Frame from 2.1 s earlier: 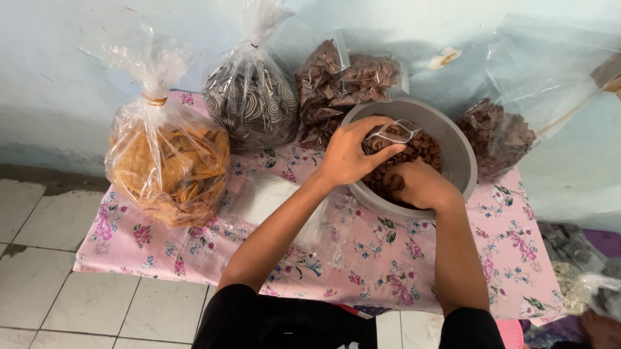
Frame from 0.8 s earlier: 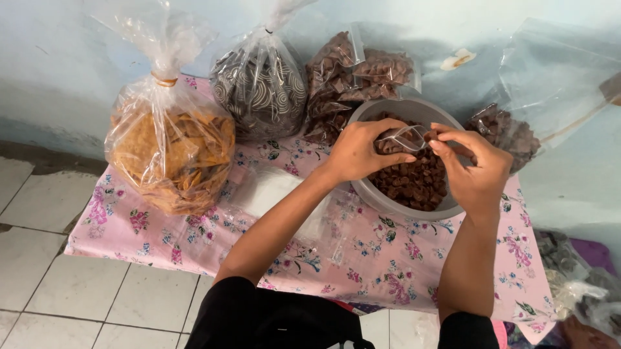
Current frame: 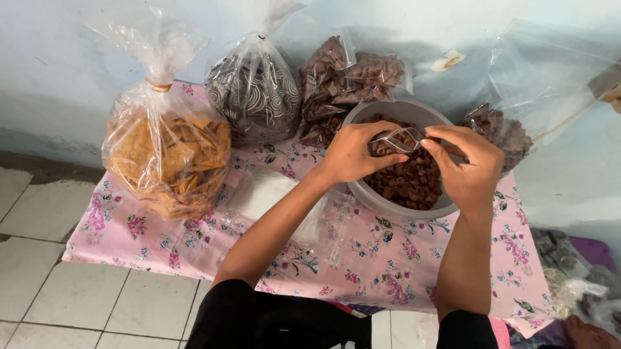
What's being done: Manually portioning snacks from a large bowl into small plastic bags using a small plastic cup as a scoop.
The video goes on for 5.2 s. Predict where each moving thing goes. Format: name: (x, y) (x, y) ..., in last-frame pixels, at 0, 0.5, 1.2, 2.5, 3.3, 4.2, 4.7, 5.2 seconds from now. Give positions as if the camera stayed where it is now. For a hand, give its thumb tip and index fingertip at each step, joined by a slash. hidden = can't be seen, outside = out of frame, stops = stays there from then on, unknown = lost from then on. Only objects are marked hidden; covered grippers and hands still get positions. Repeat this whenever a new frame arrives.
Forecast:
small clear zip bag filled with brown snacks: (393, 142) (391, 144) (391, 147) (390, 140) (389, 145) (394, 164) (397, 156) (391, 154)
left hand: (405, 158)/(402, 129) (405, 162)/(403, 131) (405, 168)/(403, 132) (407, 152)/(411, 125) (408, 157)/(414, 128) (411, 177)/(422, 151) (414, 173)/(425, 142) (410, 170)/(421, 139)
right hand: (426, 135)/(431, 131) (415, 136)/(414, 132) (405, 136)/(417, 136) (421, 136)/(412, 134) (410, 144)/(403, 137) (416, 167)/(413, 161) (423, 144)/(424, 145) (418, 156)/(415, 151)

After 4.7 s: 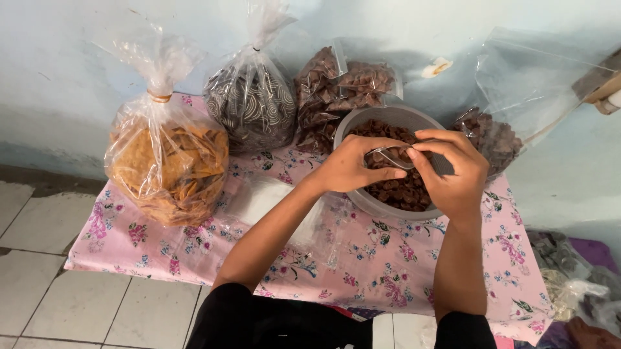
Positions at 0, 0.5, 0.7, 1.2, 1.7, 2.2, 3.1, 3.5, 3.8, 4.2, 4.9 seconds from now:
small clear zip bag filled with brown snacks: (389, 158) (384, 156) (382, 156) (380, 162) (380, 162) (379, 164) (376, 158) (376, 156) stops
left hand: (406, 174)/(415, 145) (402, 171)/(411, 142) (402, 172)/(412, 142) (399, 155)/(407, 144) (398, 154)/(404, 144) (398, 151)/(400, 145) (393, 147)/(393, 129) (395, 152)/(398, 129) (386, 143)/(387, 125) (393, 150)/(387, 136) (381, 135)/(383, 132)
right hand: (414, 146)/(415, 147) (409, 158)/(406, 153) (405, 159)/(401, 154) (403, 162)/(401, 152) (410, 157)/(419, 148) (407, 153)/(418, 153) (406, 143)/(415, 142) (398, 149)/(399, 153) (401, 142)/(401, 148) (390, 149)/(394, 151) (395, 144)/(395, 151)

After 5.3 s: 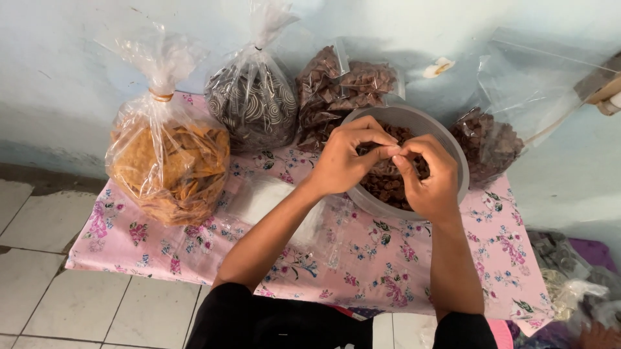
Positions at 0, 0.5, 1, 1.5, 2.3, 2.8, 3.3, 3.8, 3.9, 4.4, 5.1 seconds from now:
small clear zip bag filled with brown snacks: (379, 158) (386, 164) (375, 169) (376, 169) (367, 157) (377, 157) (367, 161) (357, 155) (359, 156) (361, 158) (357, 165)
left hand: (396, 148)/(401, 147) (399, 149)/(409, 143) (398, 148)/(409, 146) (400, 148)/(404, 147) (391, 138)/(390, 139) (393, 141)/(394, 142) (394, 147)/(400, 147) (391, 144)/(394, 143) (392, 144)/(394, 145) (393, 147)/(395, 148) (387, 140)/(384, 143)
right hand: (398, 148)/(397, 153) (404, 149)/(404, 154) (394, 165)/(397, 172) (384, 172)/(393, 178) (379, 169)/(380, 174) (379, 165)/(384, 172) (380, 159)/(387, 174) (374, 168)/(381, 180) (374, 168)/(381, 180) (372, 180)/(380, 182) (368, 180)/(373, 182)

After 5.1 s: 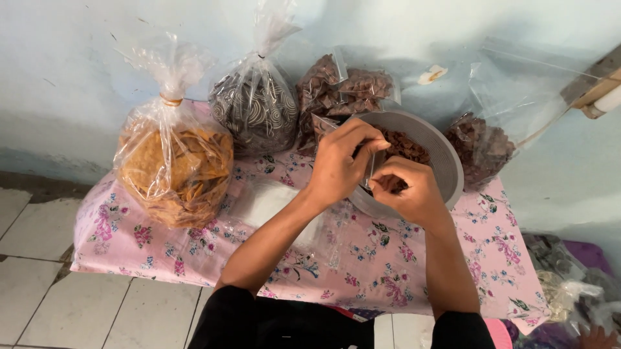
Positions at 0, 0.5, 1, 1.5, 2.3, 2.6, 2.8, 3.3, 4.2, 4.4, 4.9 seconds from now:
small clear zip bag filled with brown snacks: (361, 155) (360, 149) (479, 112) (420, 94) (414, 90) stops
left hand: (386, 140)/(383, 142) (379, 138)/(381, 138) (321, 111)/(322, 100) (295, 103)/(297, 93) (307, 105)/(311, 93) (312, 103)/(315, 94) (308, 101)/(315, 96) (348, 131)/(351, 133) (300, 177)/(304, 173) (297, 175)/(303, 173) (299, 170)/(303, 168)
right hand: (368, 179)/(372, 181) (374, 171)/(379, 163) (529, 122)/(504, 134) (439, 84)/(436, 85) (422, 77)/(440, 77) (439, 81)/(448, 81) (445, 91)/(467, 74) (347, 238)/(343, 233) (308, 243)/(284, 212) (301, 248)/(282, 213) (303, 234)/(290, 204)

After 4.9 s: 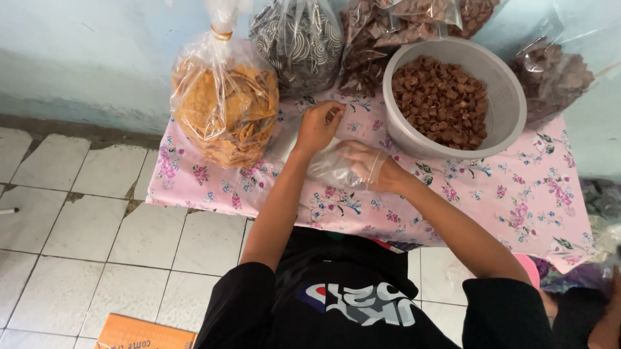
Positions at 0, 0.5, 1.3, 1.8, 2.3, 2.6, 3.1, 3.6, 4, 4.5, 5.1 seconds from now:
left hand: (341, 111)/(345, 108) (341, 114)/(344, 111) (339, 116)/(342, 113) (337, 120)/(341, 117) (338, 123)/(341, 121) stops
right hand: (347, 175)/(334, 145) (355, 187)/(333, 161) (360, 186)/(354, 171) (366, 184)/(347, 160) (372, 176)/(365, 152) (361, 187)/(354, 172) (355, 181)/(352, 167) (360, 183)/(357, 179) (354, 184)/(354, 185) (355, 176)/(361, 175) (409, 186)/(406, 188)

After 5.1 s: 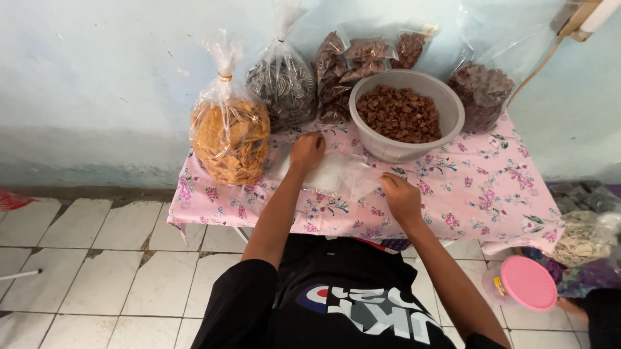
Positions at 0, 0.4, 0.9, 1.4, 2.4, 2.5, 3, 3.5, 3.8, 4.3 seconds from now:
small empty clear zip bag: (361, 182) (399, 187) (393, 178) (366, 151) (388, 136) (390, 125) (351, 75) (345, 88) (347, 91) (349, 92)
left hand: (322, 141)/(323, 142) (316, 139)/(315, 139) (314, 132)/(315, 132) (379, 178)/(365, 132) (391, 149)/(406, 112) (395, 143)/(412, 101) (359, 93)/(358, 51) (362, 99)/(363, 66) (362, 100)/(365, 72) (362, 100)/(367, 73)
right hand: (383, 179)/(382, 182) (427, 195)/(427, 192) (425, 191)/(428, 182) (378, 173)/(373, 167) (394, 151)/(400, 140) (400, 138)/(403, 132) (373, 116)/(374, 104) (370, 121)/(371, 110) (382, 126)/(383, 124) (380, 134)/(377, 130)

